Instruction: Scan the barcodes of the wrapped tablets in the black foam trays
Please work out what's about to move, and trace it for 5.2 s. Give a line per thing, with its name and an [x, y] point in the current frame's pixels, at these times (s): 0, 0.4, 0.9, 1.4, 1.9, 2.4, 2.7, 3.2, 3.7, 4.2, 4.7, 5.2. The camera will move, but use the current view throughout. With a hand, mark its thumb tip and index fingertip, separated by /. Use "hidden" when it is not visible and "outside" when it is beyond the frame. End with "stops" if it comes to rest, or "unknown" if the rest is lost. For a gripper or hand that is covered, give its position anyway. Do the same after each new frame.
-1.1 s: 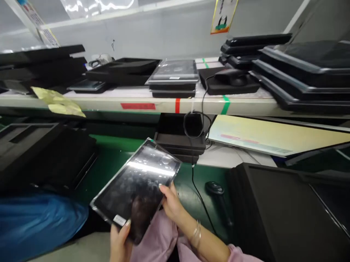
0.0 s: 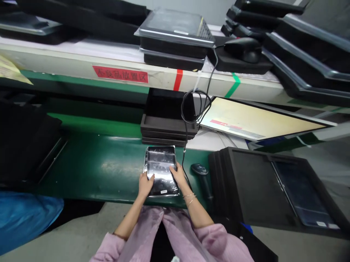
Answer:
plastic-wrapped black tablet with white label: [162, 171] [177, 174] [156, 172] [156, 172] [163, 173] [163, 173] [163, 172] [161, 174] [156, 176] [157, 176] stops
left hand: [154, 174]/[150, 171] [168, 179]/[161, 173] [150, 175]/[143, 171] [151, 175]/[145, 171] [157, 173]/[150, 164] [153, 173]/[149, 166] [152, 176]/[149, 171] [153, 175]/[149, 173] [149, 177]/[143, 179] [148, 177]/[143, 179] [150, 175]/[145, 177] [152, 176]/[148, 177]

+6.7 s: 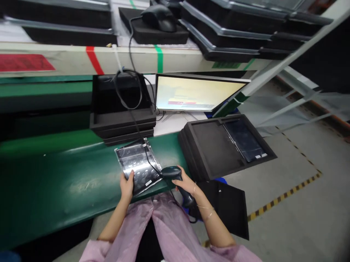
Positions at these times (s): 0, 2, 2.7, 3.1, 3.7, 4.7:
plastic-wrapped black tablet with white label: [137, 167] [137, 168] [135, 167] [125, 170] [108, 175] [110, 179]
black corded barcode scanner: [177, 181] [167, 191] [165, 191] [164, 191] [169, 188] [168, 188]
left hand: [132, 171]/[130, 172] [133, 172]/[130, 174] [133, 172]/[129, 179] unknown
right hand: [172, 180]/[177, 166] [163, 194]/[164, 175] [162, 195]/[161, 175] [162, 195]/[160, 175] [165, 190]/[166, 173] [162, 190]/[163, 173]

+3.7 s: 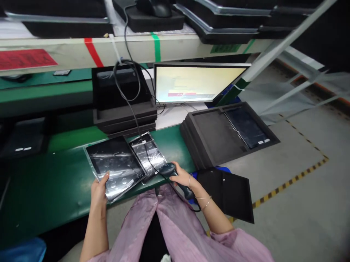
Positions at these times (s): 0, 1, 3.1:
plastic-wrapped black tablet with white label: [115, 167] [118, 172] [128, 163]
black corded barcode scanner: [175, 178] [173, 178] [178, 145]
left hand: [111, 173]/[109, 173] [113, 176]/[112, 177] [89, 187]/[91, 189]
right hand: [171, 178]/[171, 164] [168, 179]/[168, 164] [146, 152]/[150, 150]

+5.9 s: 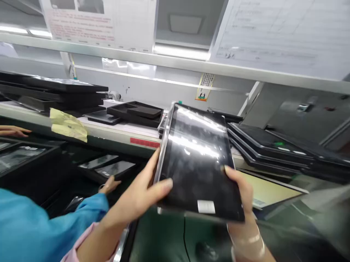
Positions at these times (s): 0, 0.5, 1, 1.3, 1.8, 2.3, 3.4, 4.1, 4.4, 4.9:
plastic-wrapped black tablet with white label: [200, 162] [182, 116] stops
black corded barcode scanner: [207, 253] hidden hidden hidden [203, 250] outside [177, 236] [195, 239] [208, 253] [208, 257]
two-slot black foam tray: hidden hidden hidden hidden [85, 240] outside outside outside outside outside
left hand: [169, 175]/[165, 152] [171, 112]/[169, 116] [169, 112]/[171, 116] [141, 143]/[142, 138] outside/[128, 252] outside outside outside outside outside

